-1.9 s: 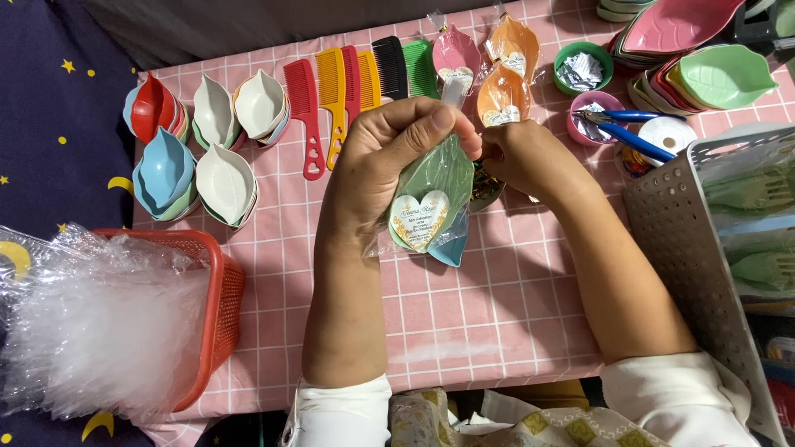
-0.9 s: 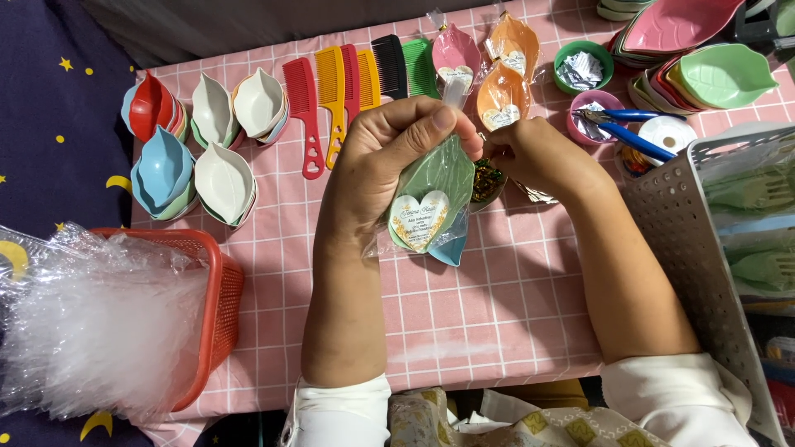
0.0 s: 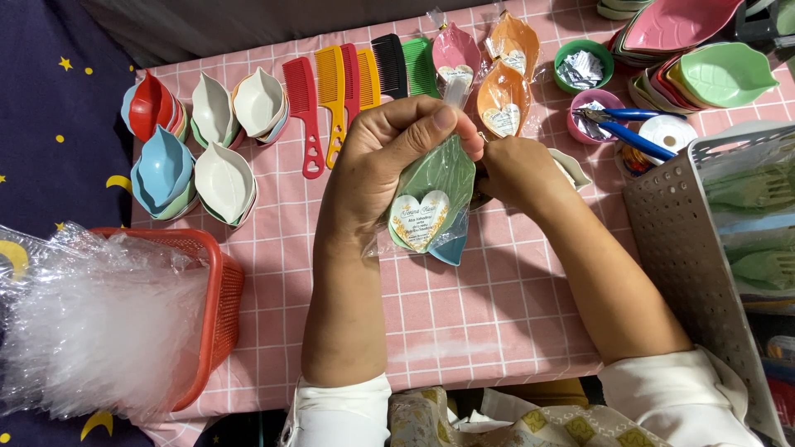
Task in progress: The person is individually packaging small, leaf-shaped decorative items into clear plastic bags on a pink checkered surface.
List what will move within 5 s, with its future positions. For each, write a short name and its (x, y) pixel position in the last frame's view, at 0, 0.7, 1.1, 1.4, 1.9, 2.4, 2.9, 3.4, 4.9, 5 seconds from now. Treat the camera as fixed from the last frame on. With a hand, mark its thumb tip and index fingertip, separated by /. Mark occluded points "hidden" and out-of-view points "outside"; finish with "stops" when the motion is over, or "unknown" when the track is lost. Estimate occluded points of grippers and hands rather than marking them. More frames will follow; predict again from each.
green leaf dish in clear bag with heart tag: (432, 196) (434, 196) (433, 196) (433, 197) (432, 197) (439, 196) (452, 203) (454, 199) (487, 177) (494, 182)
green twist tie: hidden hidden hidden hidden hidden hidden (506, 138) (505, 156) (507, 147) (502, 153)
left hand: (453, 114)/(472, 143) (454, 116)/(474, 145) (455, 116)/(474, 145) (454, 118)/(473, 147) (452, 117)/(472, 146) (462, 117)/(478, 140) (494, 137)/(501, 150) (500, 137)/(505, 148) (488, 127)/(501, 124) (500, 135)/(508, 134)
right hand: (486, 178)/(498, 173) (507, 164)/(497, 170) (498, 162)/(490, 168) (514, 180)/(504, 180) (515, 177)/(504, 185) (493, 160)/(487, 154) (512, 147)/(510, 134) (507, 170)/(507, 160) (527, 151)/(530, 146) (516, 155)/(524, 154)

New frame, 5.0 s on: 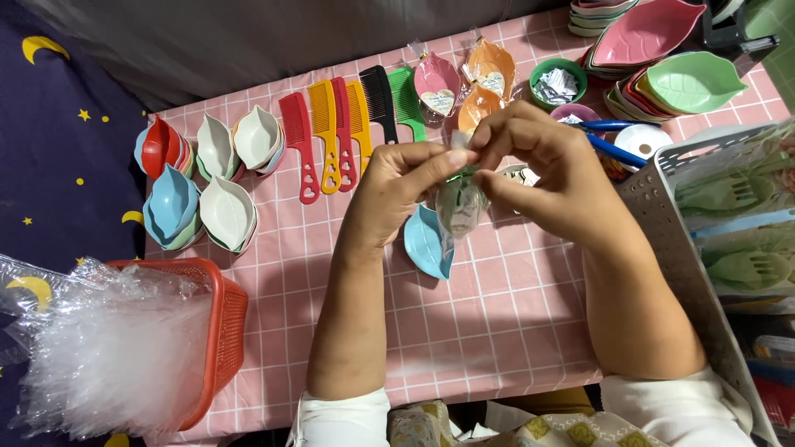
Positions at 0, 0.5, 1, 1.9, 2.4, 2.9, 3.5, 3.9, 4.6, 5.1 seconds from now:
green leaf dish in clear bag with heart tag: (460, 202) (474, 215) (482, 261) (463, 243) (475, 237) (483, 277) (484, 269) (483, 248) (488, 250) (480, 215)
green twist tie: (463, 176) (473, 179) (476, 203) (467, 215) (476, 212) (472, 209) (468, 206) (459, 193) (447, 200) (470, 154)
left hand: (462, 160)/(471, 158) (466, 174)/(476, 164) (468, 205)/(472, 197) (442, 222)/(459, 208) (464, 220)/(466, 215) (475, 226)/(486, 232) (459, 201)/(456, 197) (445, 193)/(433, 185) (428, 173)/(432, 154) (460, 174)/(422, 126)
right hand: (476, 177)/(483, 176) (478, 179)/(483, 176) (489, 194)/(485, 197) (478, 217)/(476, 215) (486, 210)/(487, 209) (499, 216)/(487, 215) (466, 223)/(445, 205) (461, 207)/(458, 195) (455, 218)/(444, 205) (473, 156)/(475, 141)

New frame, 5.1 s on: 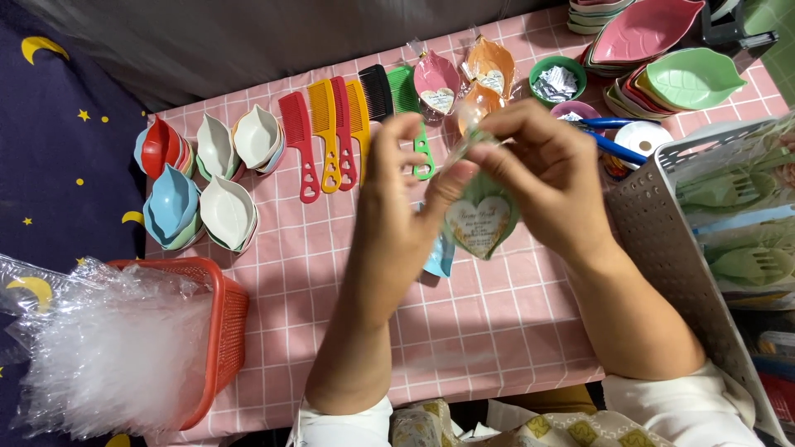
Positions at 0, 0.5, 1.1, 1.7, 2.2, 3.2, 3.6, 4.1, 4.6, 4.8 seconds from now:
green leaf dish in clear bag with heart tag: (481, 211) (487, 186) (492, 175) (496, 104) (455, 119) (443, 133) stops
green twist tie: (471, 150) (493, 106) (514, 77) (529, 57) hidden hidden hidden hidden hidden hidden
left hand: (461, 169)/(422, 123) (478, 151)/(463, 142) (487, 156)/(466, 147) (267, 204)/(248, 143) (250, 213)/(239, 153) outside (194, 386)/(145, 394) (139, 384)/(145, 371) (172, 323)/(172, 309) (143, 314)/(147, 307)
right hand: (473, 152)/(475, 137) (493, 123)/(483, 104) (515, 116)/(498, 111) (532, 70)/(532, 71) (486, 89)/(481, 89) (520, 99)/(516, 111) (499, 120)/(498, 128) (452, 159)/(452, 159) (431, 181)/(433, 181) (427, 184)/(430, 184)

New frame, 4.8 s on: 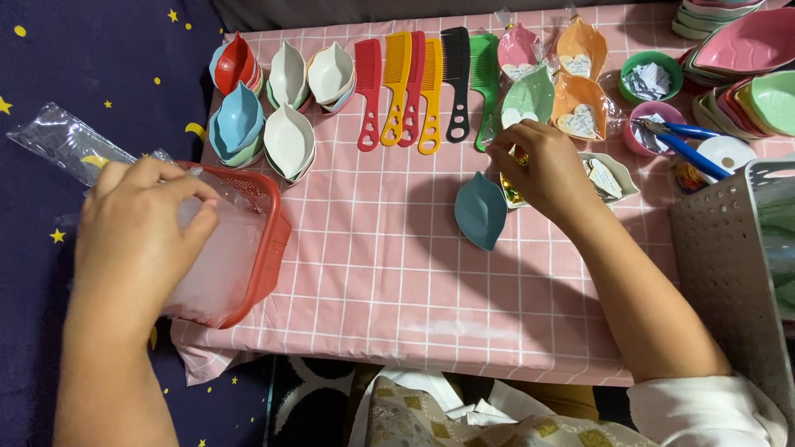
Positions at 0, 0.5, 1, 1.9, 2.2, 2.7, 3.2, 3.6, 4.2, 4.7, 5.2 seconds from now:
blue leaf dish: (481, 211) (481, 211) (481, 211) (481, 211) (481, 211) (475, 211) (497, 138) (469, 181) (464, 187) stops
clear plastic bag: (224, 199) (213, 191) (420, 198) (430, 177) (425, 177) (415, 216) (450, 255) (444, 239) (454, 217) (446, 216) (446, 217)
left hand: (207, 207)/(211, 203) (130, 154)/(121, 153) (384, 131)/(370, 141) (403, 127)/(400, 131) (387, 145)/(387, 138) (386, 159)/(392, 170) (449, 200)/(452, 209) (445, 191)/(447, 195) (450, 192)/(458, 180) (444, 191)/(450, 185) (444, 192)/(451, 185)
right hand: (493, 149)/(495, 151) (493, 146)/(490, 149) (459, 185)/(452, 182) (464, 172)/(460, 165) (467, 155)/(462, 154) (483, 173)/(493, 172) (530, 102)/(535, 113) (490, 149)/(496, 154) (496, 147)/(497, 155) (594, 185)/(596, 163) (589, 183)/(590, 184)

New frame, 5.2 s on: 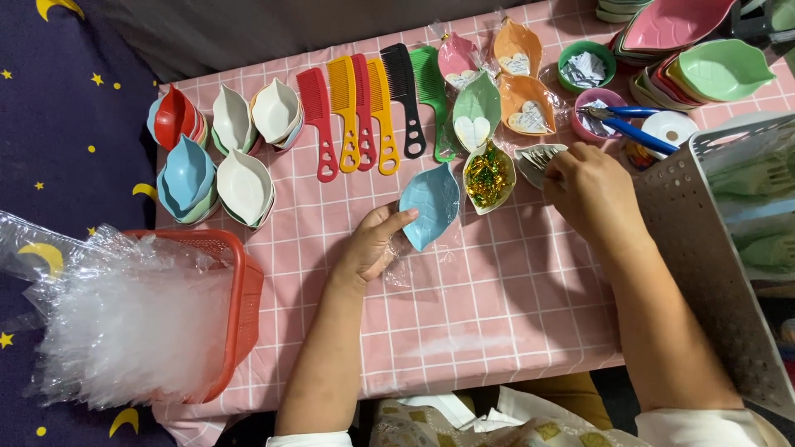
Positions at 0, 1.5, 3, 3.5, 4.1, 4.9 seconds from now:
blue leaf dish: (430, 206) (436, 210) (439, 208) (427, 225) (434, 171) (453, 167)
clear plastic bag: (421, 236) (429, 239) (434, 233) (427, 233) (432, 160) (452, 152)
white heart-shaped tag: hidden (562, 155) (443, 199) (433, 217) (434, 168) (443, 184)
left hand: (415, 212)/(421, 202) (421, 215)/(429, 209) (418, 204)/(428, 204) (401, 190)/(420, 196) (405, 128)/(438, 97) (402, 114)/(404, 107)
right hand: (552, 178)/(554, 179) (580, 162)/(567, 149) (455, 185)/(460, 176) (440, 175)/(437, 165) (471, 117)/(463, 109) (495, 107)/(500, 100)

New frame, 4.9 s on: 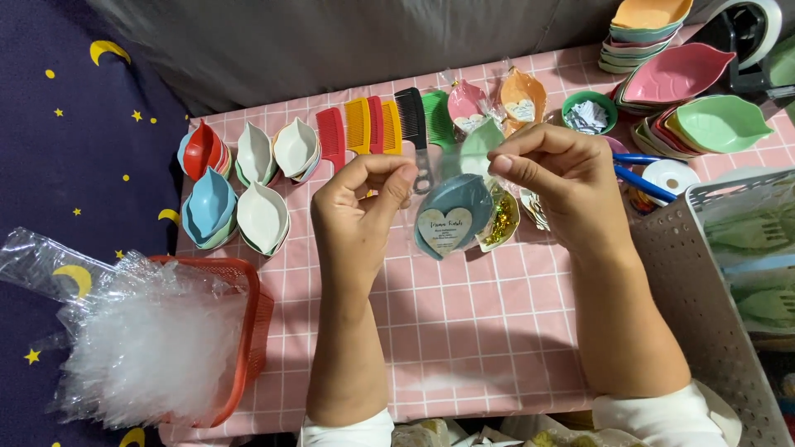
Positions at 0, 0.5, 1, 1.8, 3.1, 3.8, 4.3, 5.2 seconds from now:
blue leaf dish: (453, 215) (458, 217) (455, 218) (470, 208) (473, 209) (471, 211) (447, 194) (453, 196)
clear plastic bag: (452, 201) (457, 203) (454, 203) (470, 202) (470, 204) (470, 206) (447, 186) (451, 196)
white heart-shaped tag: (443, 230) (446, 226) (439, 228) (460, 219) (464, 219) (465, 219) (443, 199) hidden
left hand: (407, 168)/(409, 161) (426, 172)/(425, 163) (435, 170)/(433, 163) (448, 161)/(444, 166) (443, 178)/(445, 168) (447, 178)/(446, 163) (412, 159)/(409, 156) (435, 172)/(433, 162)
right hand: (492, 162)/(497, 155) (481, 167)/(482, 160) (464, 176)/(468, 161) (460, 171)/(462, 160) (452, 173)/(455, 157) (452, 165)/(457, 149) (423, 166)/(425, 138) (436, 154)/(426, 150)

